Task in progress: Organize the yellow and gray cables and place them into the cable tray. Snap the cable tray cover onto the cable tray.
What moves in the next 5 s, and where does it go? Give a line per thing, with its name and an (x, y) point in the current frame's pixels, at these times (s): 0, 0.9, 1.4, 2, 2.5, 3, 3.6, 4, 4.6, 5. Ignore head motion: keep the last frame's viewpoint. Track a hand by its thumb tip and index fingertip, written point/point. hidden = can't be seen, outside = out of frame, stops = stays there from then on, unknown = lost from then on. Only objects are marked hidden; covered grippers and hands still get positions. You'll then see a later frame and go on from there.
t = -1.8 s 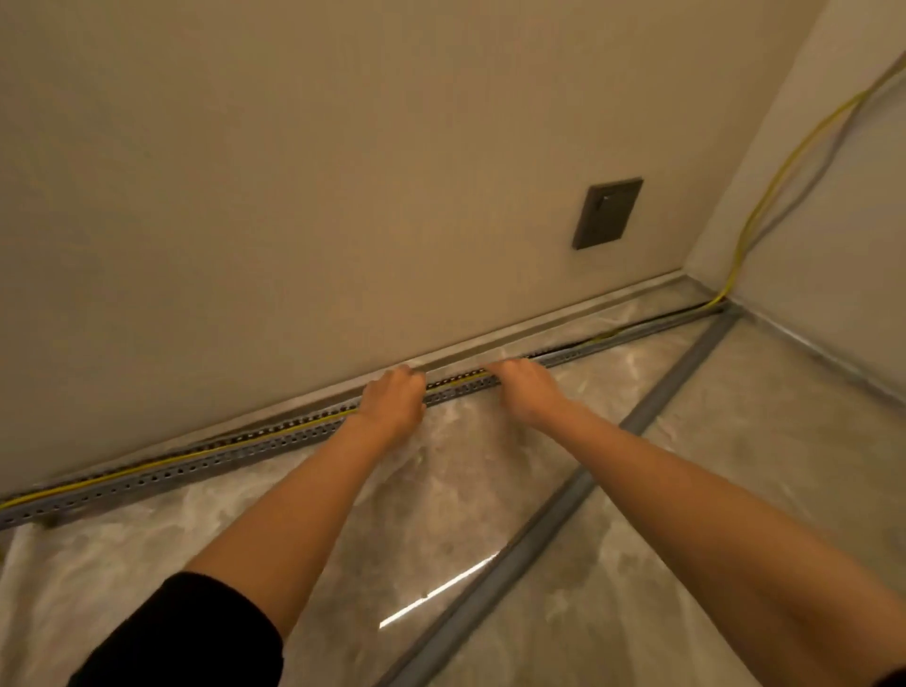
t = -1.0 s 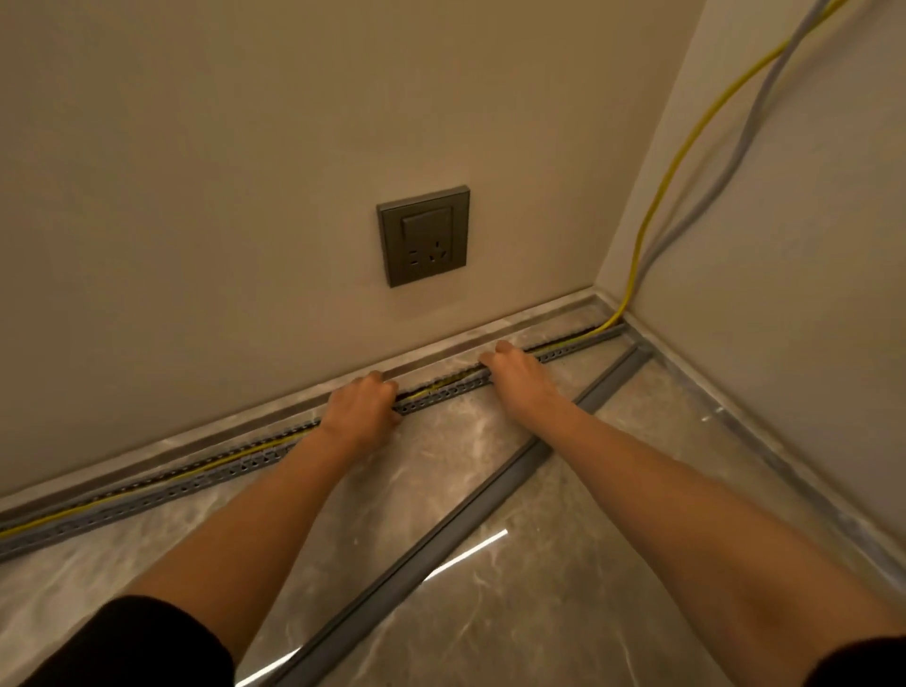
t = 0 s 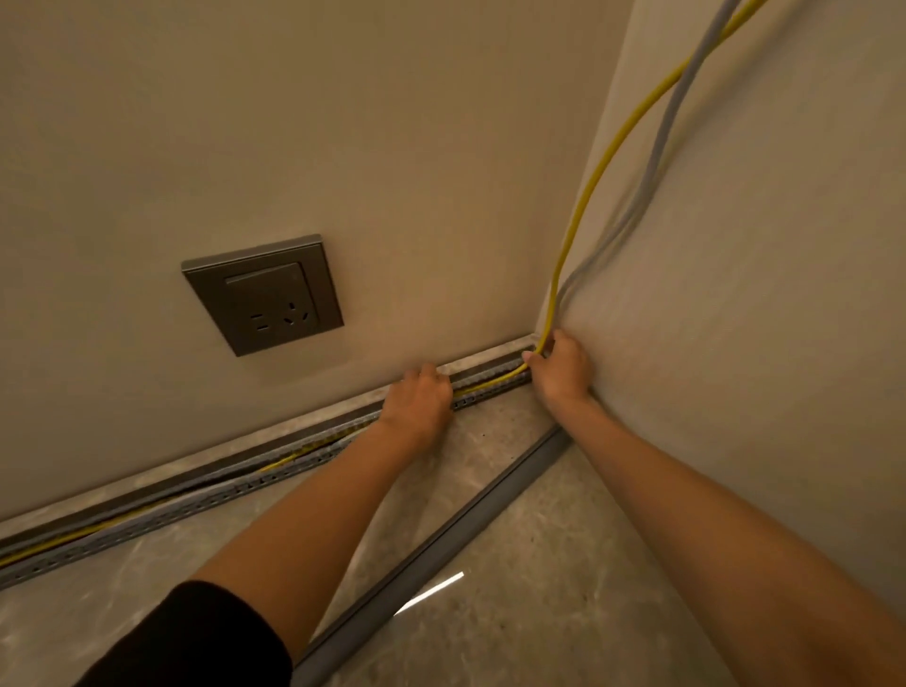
gray slotted cable tray: (290, 467) (286, 465) (292, 474) (190, 514) stops
gray cable tray cover: (439, 550) (439, 550) (439, 550) (400, 567) (342, 587) (132, 612) (152, 504) (211, 481) (238, 469) (240, 474)
yellow cable: (578, 215) (596, 202) (624, 213) (661, 213) stops
gray cable: (650, 177) (638, 163) (675, 168) (734, 184) stops
left hand: (441, 397)/(434, 376) (441, 395)/(425, 379) (446, 415)/(438, 389) (471, 487)/(426, 464) (426, 557)/(407, 529) (427, 468)/(381, 494) (328, 454)/(297, 437) (353, 429)/(333, 428) (354, 425)/(345, 425) (395, 437)/(373, 425)
right hand: (526, 350)/(542, 346) (543, 332)/(543, 329) (543, 355)/(555, 354) (520, 439)/(520, 431) (505, 458)/(485, 429) (492, 393)/(492, 387) (463, 406)/(456, 390) (493, 385)/(482, 378) (531, 404)/(510, 359) (529, 391)/(509, 365)

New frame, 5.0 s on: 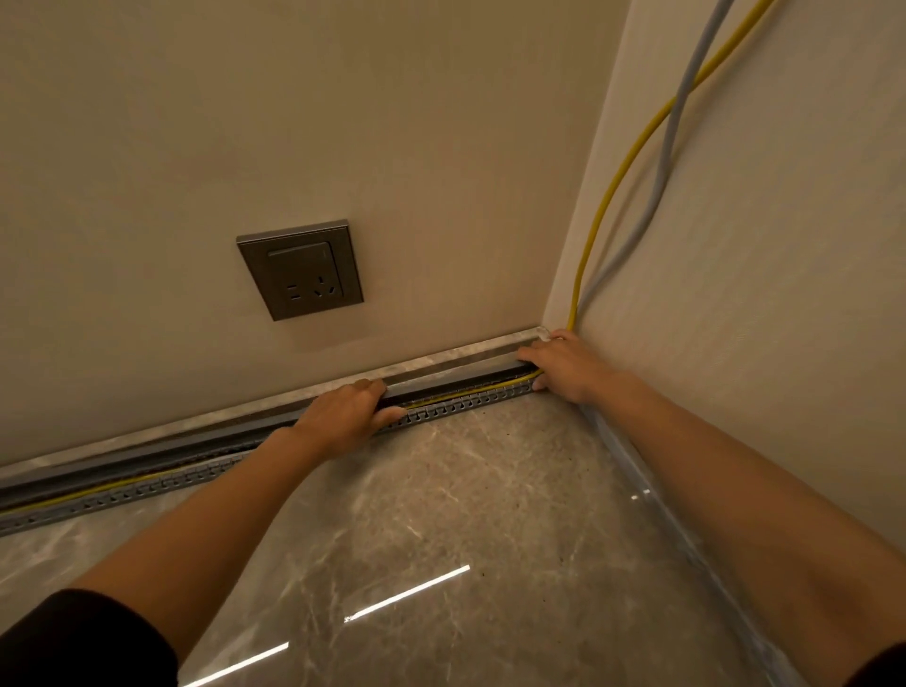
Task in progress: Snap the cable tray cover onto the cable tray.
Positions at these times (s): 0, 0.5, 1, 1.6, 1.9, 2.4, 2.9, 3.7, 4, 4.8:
gray slotted cable tray: (243, 460) (243, 460) (243, 460) (298, 454) (296, 458) (255, 472) (290, 469) (284, 463) (276, 454) (298, 449)
gray cable tray cover: (269, 426) (288, 431) (304, 429) (304, 431) (303, 436) (282, 445) (298, 445) (305, 436) (298, 437) (315, 428)
yellow cable: (610, 194) (610, 194) (610, 194) (610, 194) (610, 194) (610, 194) (610, 194) (610, 194) (613, 216) (621, 216)
gray cable: (664, 170) (664, 170) (664, 170) (664, 170) (664, 170) (664, 170) (664, 170) (664, 170) (665, 209) (676, 218)
left hand: (403, 406)/(385, 397) (429, 403)/(435, 382) (462, 395)/(471, 360) (467, 395)/(479, 356) (459, 418)/(459, 397) (492, 410)/(472, 405) (492, 404)/(477, 390) (497, 403)/(479, 394) (494, 398)/(491, 406) (498, 382)/(495, 396)
right hand: (529, 378)/(513, 353) (533, 375)/(529, 365) (558, 411)/(537, 383) (501, 349)/(513, 361) (499, 355)/(507, 359) (505, 357)/(512, 369) (509, 371)/(529, 403) (539, 337)/(534, 346) (561, 368)/(562, 375) (537, 399)/(530, 380)

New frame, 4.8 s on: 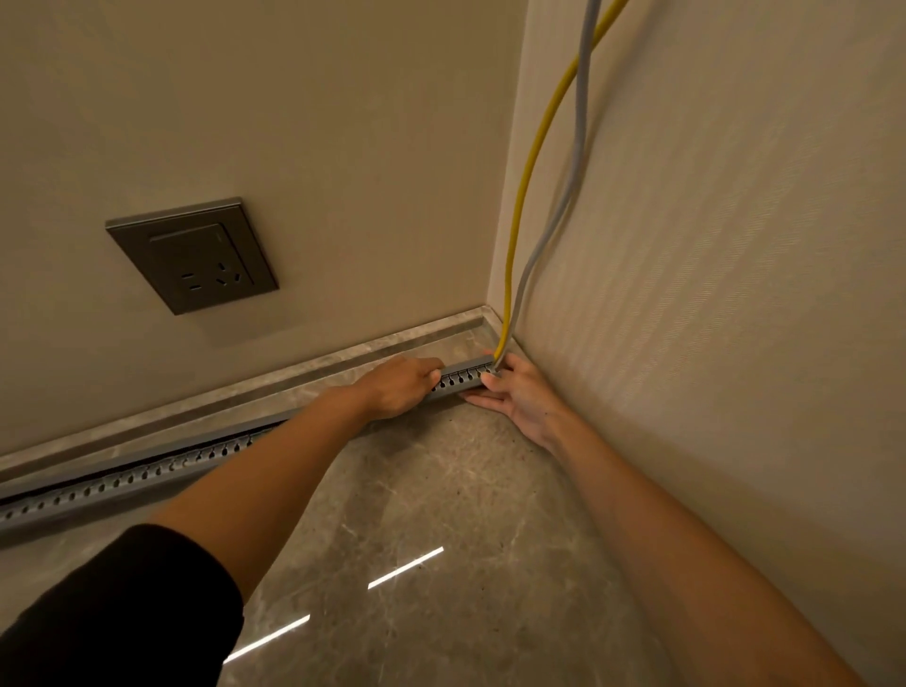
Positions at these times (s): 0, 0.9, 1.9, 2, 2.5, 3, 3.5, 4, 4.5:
gray slotted cable tray: (234, 449) (258, 436) (251, 439) (251, 440) (233, 448) (243, 449) (251, 444) (245, 437) (255, 443)
gray cable tray cover: (241, 428) (258, 419) (251, 421) (251, 422) (233, 429) (243, 427) (250, 424) (245, 420) (255, 426)
yellow cable: (525, 178) (522, 190) (502, 199) (501, 200) (504, 204) (509, 206) (509, 209) (497, 198) (501, 200)
gray cable: (576, 177) (572, 186) (542, 194) (541, 195) (543, 199) (545, 201) (545, 204) (536, 193) (542, 195)
left hand: (438, 366)/(437, 381) (445, 383)/(440, 364) (460, 376)/(448, 373) (459, 376)/(447, 372) (430, 370)/(422, 389) (453, 380)/(441, 375) (451, 379)/(443, 376) (439, 381)/(429, 356) (426, 371)/(429, 378)
right hand: (480, 381)/(474, 361) (479, 373)/(470, 368) (515, 339)/(490, 348) (514, 339)/(491, 348) (516, 337)/(489, 349) (518, 336)/(488, 348) (521, 336)/(486, 349) (465, 363)/(458, 351) (464, 363)/(461, 349)

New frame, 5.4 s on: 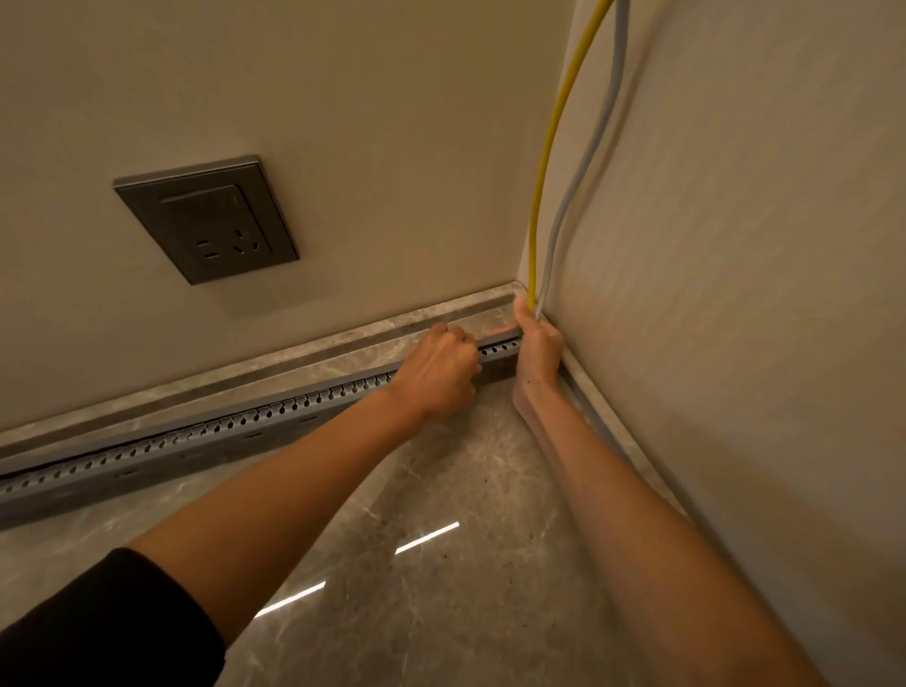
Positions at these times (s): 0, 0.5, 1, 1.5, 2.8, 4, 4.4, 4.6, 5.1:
gray slotted cable tray: (269, 419) (269, 427) (257, 426) (218, 435) (178, 456) (70, 477) (69, 476) (78, 474) (116, 455)
gray cable tray cover: (269, 398) (269, 399) (257, 402) (217, 414) (177, 436) (69, 454) (67, 452) (76, 453) (112, 436)
yellow cable: (545, 159) (569, 165) (572, 164) (573, 161) (533, 243) stops
gray cable: (589, 159) (586, 165) (595, 160) (606, 158) (583, 184) stops
left hand: (475, 353)/(466, 343) (473, 356)/(461, 357) (452, 373)/(448, 353) (391, 393)/(375, 374) (349, 407)/(336, 389) (216, 439)/(199, 419) (212, 430)/(201, 406) (214, 431)/(206, 410) (124, 463)/(104, 435)
right hand: (512, 302)/(504, 324) (518, 310)/(508, 323) (515, 319)/(504, 327) (498, 322)/(497, 328) (492, 338)/(435, 357) (445, 333)/(426, 346) (305, 389)/(275, 392) (303, 399)/(290, 394) (313, 388)/(287, 387)

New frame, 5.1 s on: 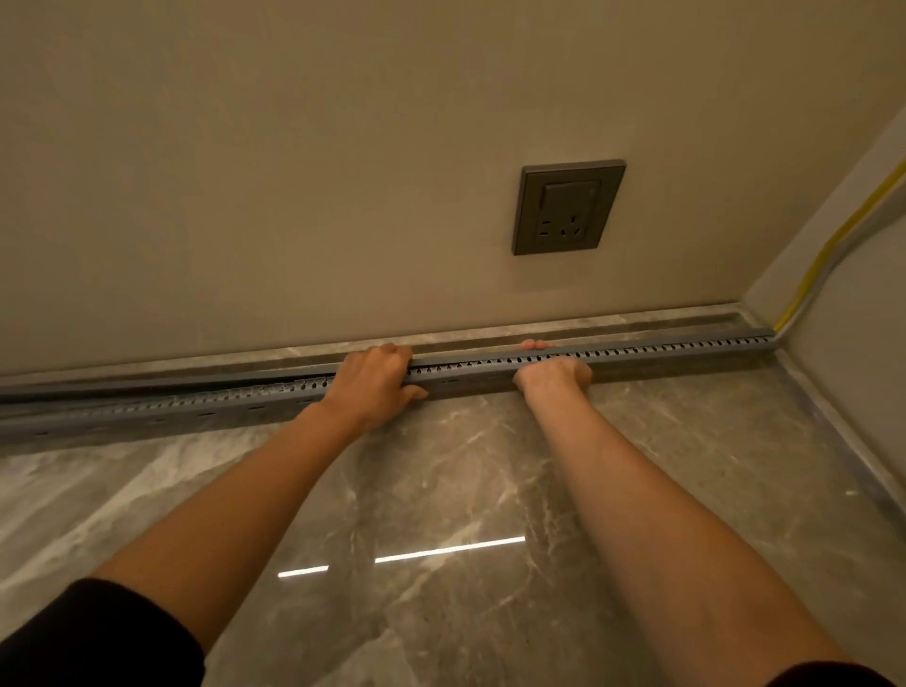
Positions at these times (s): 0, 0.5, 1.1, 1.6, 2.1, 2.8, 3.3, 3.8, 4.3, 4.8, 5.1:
gray slotted cable tray: (418, 378) (411, 378) (414, 377) (359, 385) (365, 378) (300, 389) (295, 386) (285, 384) (257, 389) (234, 391) (232, 389)
gray cable tray cover: (418, 363) (411, 363) (415, 366) (359, 373) (365, 367) (300, 376) (296, 376) (285, 374) (257, 379) (235, 381) (232, 379)
left hand: (425, 385)/(405, 362) (411, 385)/(391, 360) (413, 384)/(398, 362) (356, 390)/(341, 368) (356, 384)/(350, 370) (283, 399)/(270, 377) (285, 397)/(279, 379) (220, 411)/(208, 384) (209, 408)/(201, 379) (172, 412)/(205, 382) (198, 406)/(202, 379)
right hand: (566, 359)/(563, 352) (513, 377)/(498, 356) (497, 378)/(487, 358) (464, 380)/(448, 359) (434, 377)/(416, 363) (399, 382)/(378, 365) (356, 391)/(339, 375) (367, 383)/(349, 366) (304, 389)/(273, 375) (294, 384)/(268, 373) (300, 382)/(273, 373)

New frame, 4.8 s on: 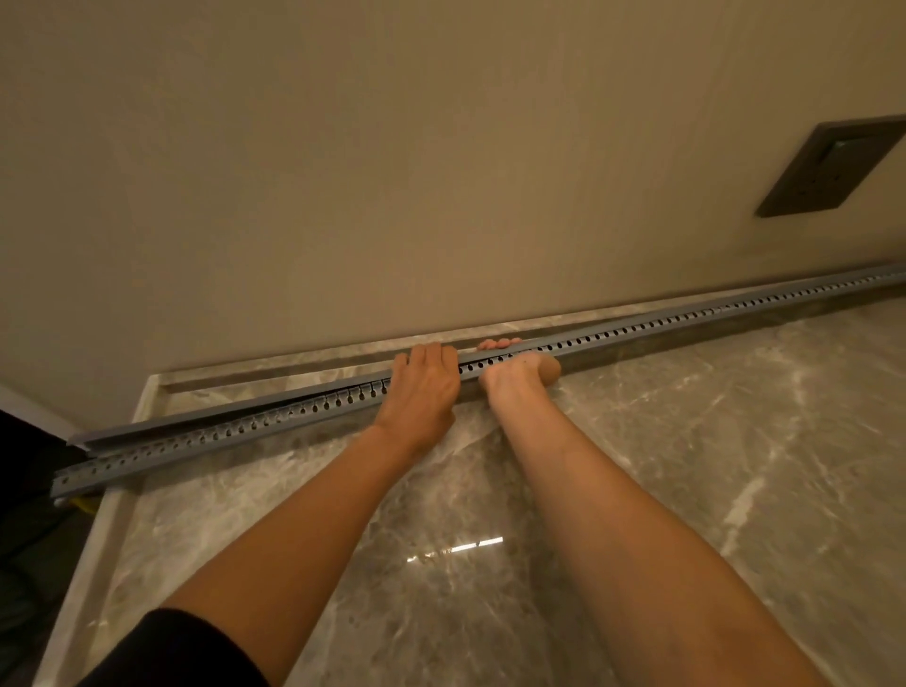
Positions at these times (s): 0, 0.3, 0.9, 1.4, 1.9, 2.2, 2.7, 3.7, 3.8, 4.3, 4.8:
gray slotted cable tray: (478, 365) (476, 364) (458, 365) (485, 355) (457, 363) (446, 364) (434, 362) (421, 371) (405, 374) (382, 375) (386, 369)
gray cable tray cover: (478, 356) (476, 354) (457, 354) (478, 346) (456, 351) (445, 354) (434, 352) (420, 360) (405, 363) (381, 365) (385, 358)
left hand: (426, 388)/(445, 359) (449, 382)/(440, 356) (397, 383)/(384, 361) (401, 378)/(389, 361) (321, 400)/(297, 374) (333, 395)/(314, 372) (306, 390)/(294, 369) (237, 417)/(223, 388) (235, 417)/(222, 385) (204, 418)/(194, 387) (198, 416)/(199, 388)
right hand: (526, 357)/(520, 346) (535, 355)/(528, 345) (483, 368)/(464, 350) (480, 367)/(474, 352) (474, 369)/(463, 349) (414, 376)/(390, 363) (414, 383)/(392, 365) (387, 386)/(353, 369) (347, 391)/(310, 378) (318, 393)/(284, 377) (326, 392)/(298, 376)

